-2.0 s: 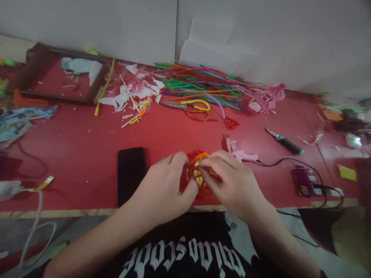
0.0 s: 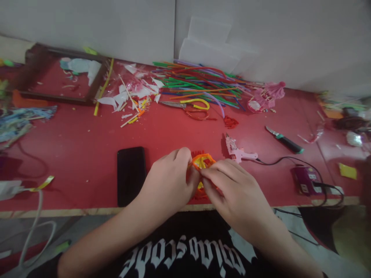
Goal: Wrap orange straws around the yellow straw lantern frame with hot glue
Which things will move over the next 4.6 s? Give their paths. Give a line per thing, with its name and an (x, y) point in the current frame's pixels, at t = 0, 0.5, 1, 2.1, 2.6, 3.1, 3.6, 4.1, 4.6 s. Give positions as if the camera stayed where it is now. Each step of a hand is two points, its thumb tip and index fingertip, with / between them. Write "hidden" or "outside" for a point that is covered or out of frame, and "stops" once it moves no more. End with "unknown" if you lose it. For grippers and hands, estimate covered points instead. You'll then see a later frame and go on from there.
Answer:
orange and yellow straw lantern: (203, 175) (205, 178) (202, 177) (201, 173) (203, 166) (204, 168) stops
left hand: (189, 168)/(186, 169) (191, 170)/(187, 170) (161, 138)/(161, 140) (183, 157)/(186, 161) (186, 158)/(183, 163) (188, 159)/(186, 165) (186, 159)/(182, 161) (164, 137)/(160, 147) (171, 143)/(164, 141)
right hand: (206, 177)/(200, 177) (231, 163)/(225, 160) (244, 151)/(243, 151) (206, 168)/(204, 174) (206, 160)/(204, 163) (203, 156)/(201, 161) (203, 155)/(194, 157) stops

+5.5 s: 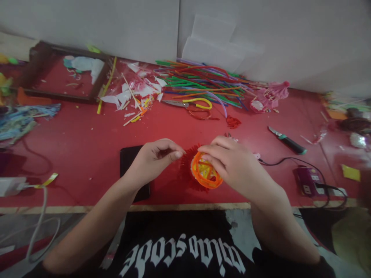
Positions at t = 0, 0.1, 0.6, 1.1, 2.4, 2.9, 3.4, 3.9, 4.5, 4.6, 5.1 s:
left hand: (184, 152)/(183, 155) (185, 156)/(184, 159) (193, 169)/(190, 171) (177, 150)/(179, 148) (170, 141)/(169, 135) (173, 141)/(170, 134) (165, 129)/(162, 130) (186, 168)/(176, 175) (160, 135)/(156, 142) (149, 122)/(145, 132) (167, 138)/(160, 119)

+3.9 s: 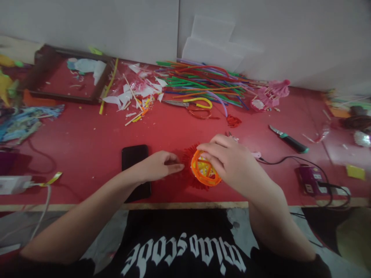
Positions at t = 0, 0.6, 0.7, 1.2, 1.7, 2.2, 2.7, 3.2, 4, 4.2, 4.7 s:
left hand: (187, 166)/(176, 173) (160, 134)/(156, 142) (149, 122)/(145, 132) (167, 138)/(161, 119) (164, 119)/(159, 128) (192, 159)/(192, 164) (190, 170)/(189, 170) (191, 165)/(189, 169) (191, 169)/(187, 170) stops
right hand: (205, 152)/(198, 153) (205, 153)/(198, 152) (205, 153)/(198, 152) (205, 153)/(198, 151) (205, 152)/(198, 153) (205, 154)/(200, 155) (203, 161)/(203, 166) (203, 165)/(202, 169) (201, 162)/(201, 166) (203, 162)/(200, 166) (204, 163)/(200, 166)

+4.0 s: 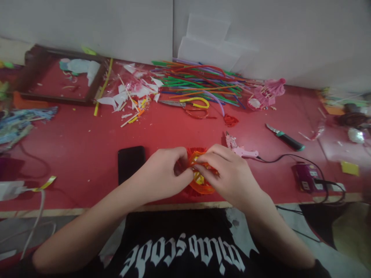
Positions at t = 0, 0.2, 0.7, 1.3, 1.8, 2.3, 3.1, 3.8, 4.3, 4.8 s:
pink hot glue gun: (237, 149) (237, 149) (237, 149) (237, 149) (237, 149) (237, 150) (244, 170) stops
right hand: (198, 163)/(199, 167) (200, 163)/(197, 167) (201, 164)/(197, 167) (207, 173)/(201, 172) (223, 165)/(219, 162) (244, 155)/(238, 145) (241, 176)/(235, 168) (238, 175)/(236, 172) (239, 177)/(238, 172) (241, 177)/(240, 172)

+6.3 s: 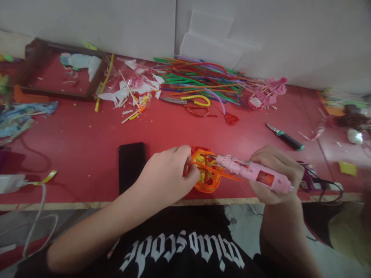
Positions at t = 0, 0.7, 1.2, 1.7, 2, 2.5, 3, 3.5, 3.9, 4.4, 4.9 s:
orange and yellow straw lantern: (206, 171) (206, 170) (207, 170) (207, 170) (206, 170) (207, 170) (206, 170) (206, 169) (206, 170) (205, 170) (203, 159)
pink hot glue gun: (254, 172) (263, 175) (269, 179) (278, 181) (246, 152) (235, 144) stops
left hand: (189, 166)/(184, 168) (189, 166)/(184, 168) (189, 166)/(184, 168) (189, 166)/(183, 168) (189, 166)/(184, 168) (189, 165)/(183, 168) (189, 166)/(184, 168) (189, 166)/(185, 168) (190, 166)/(185, 168) (190, 168)/(185, 169) (187, 161)/(186, 159)
right hand: (249, 175)/(251, 171) (257, 180)/(261, 174) (264, 184)/(268, 178) (274, 183)/(272, 175) (252, 159)/(246, 147) (243, 154)/(237, 144) (226, 167)/(218, 165) (212, 164)/(210, 167) (208, 155)/(210, 161) (205, 153)/(208, 161) (208, 154)/(206, 158)

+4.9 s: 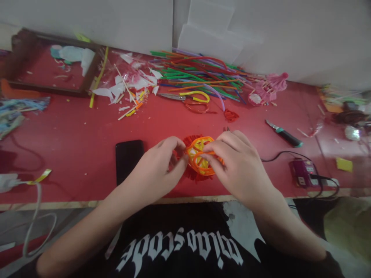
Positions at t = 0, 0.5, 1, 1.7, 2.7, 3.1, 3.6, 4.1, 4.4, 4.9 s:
orange and yellow straw lantern: (202, 157) (204, 163) (201, 161) (204, 166) (207, 170) (207, 170) (208, 171) (208, 172) stops
left hand: (186, 159)/(184, 157) (188, 158)/(184, 147) (184, 152)/(182, 143) (192, 162)/(188, 161) (194, 172)/(192, 169) (195, 173)/(192, 171) (197, 174)/(192, 172) (196, 176)/(192, 174) (197, 178)/(192, 177) (198, 185)/(194, 180)
right hand: (208, 151)/(205, 156) (203, 154)/(203, 160) (204, 154)/(201, 157) (203, 159)/(202, 163) (210, 165)/(206, 170) (207, 164)/(203, 168) (208, 165)/(204, 169) (207, 165)/(207, 167) (207, 164)/(210, 162) (212, 165)/(208, 165)

